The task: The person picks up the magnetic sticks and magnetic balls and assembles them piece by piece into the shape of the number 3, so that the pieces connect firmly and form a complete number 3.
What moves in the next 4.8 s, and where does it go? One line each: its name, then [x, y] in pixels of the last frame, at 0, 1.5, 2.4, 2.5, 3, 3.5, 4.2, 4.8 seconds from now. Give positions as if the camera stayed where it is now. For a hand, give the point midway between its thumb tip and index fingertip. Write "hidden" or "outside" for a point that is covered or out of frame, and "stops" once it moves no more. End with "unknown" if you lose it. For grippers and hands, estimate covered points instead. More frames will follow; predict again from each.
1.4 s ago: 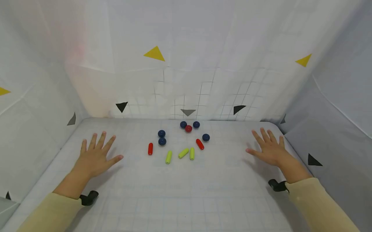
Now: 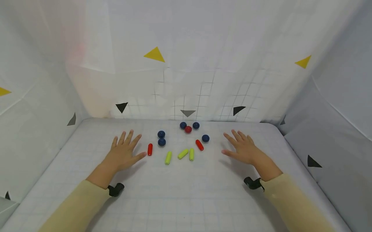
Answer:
red magnetic stick: [150, 150] [150, 150] [150, 147] [150, 147] [151, 153] [158, 160] [173, 169] [182, 173]
blue magnetic ball: [205, 138] [205, 138] [207, 139] [207, 140] [208, 146] [207, 157] [202, 169] [198, 173]
left hand: [147, 145] [158, 145] [156, 149] [155, 150] [156, 155] [164, 162] [178, 173] [188, 176]
right hand: [227, 142] [208, 138] [209, 140] [209, 141] [211, 148] [209, 158] [204, 170] [200, 174]

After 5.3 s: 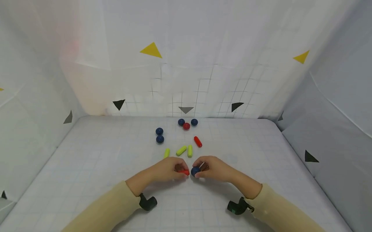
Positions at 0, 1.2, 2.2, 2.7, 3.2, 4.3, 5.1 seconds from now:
blue magnetic ball: [160, 139] [160, 139] [160, 139] [160, 139] [161, 140] [159, 152] [163, 166]
left hand: [191, 174] [187, 174] [165, 140] [164, 138] [165, 140] [164, 153] [168, 167]

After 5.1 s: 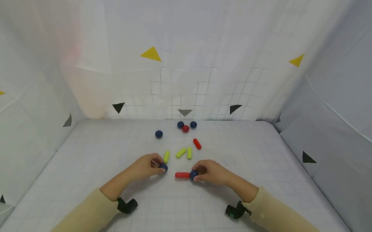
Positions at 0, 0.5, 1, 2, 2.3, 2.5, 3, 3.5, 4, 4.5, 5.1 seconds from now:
blue magnetic ball: [163, 168] [168, 173] [171, 174] stops
left hand: [168, 168] [173, 174] [175, 176] [177, 175] stops
right hand: [197, 175] [197, 175] [197, 175] [196, 175] [197, 174] [199, 169] [202, 149] [202, 141] [200, 141] [200, 143] [201, 145]

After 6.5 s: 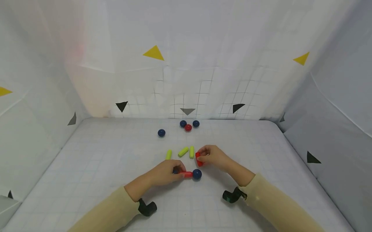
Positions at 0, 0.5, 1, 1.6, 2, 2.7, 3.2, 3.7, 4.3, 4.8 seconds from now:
right hand: [202, 156] [201, 158] [200, 160] [203, 155] [204, 147] [203, 129] [202, 124] stops

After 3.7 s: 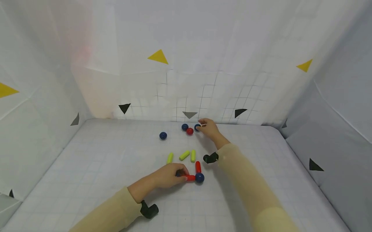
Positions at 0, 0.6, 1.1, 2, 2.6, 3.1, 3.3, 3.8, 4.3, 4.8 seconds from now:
blue magnetic ball: [198, 128] [198, 128] [200, 128] [201, 139] [200, 150] [199, 155] stops
right hand: [201, 124] [201, 127] [203, 127] [204, 138] [203, 149] [202, 153] stops

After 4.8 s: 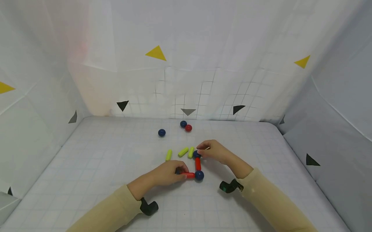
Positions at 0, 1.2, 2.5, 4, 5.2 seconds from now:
lime green magnetic stick: [191, 153] [191, 153] [191, 153] [191, 150] [194, 140]
left hand: [192, 176] [191, 175] [195, 151] [196, 150] [199, 139]
right hand: [201, 151] [203, 162] [202, 163] stops

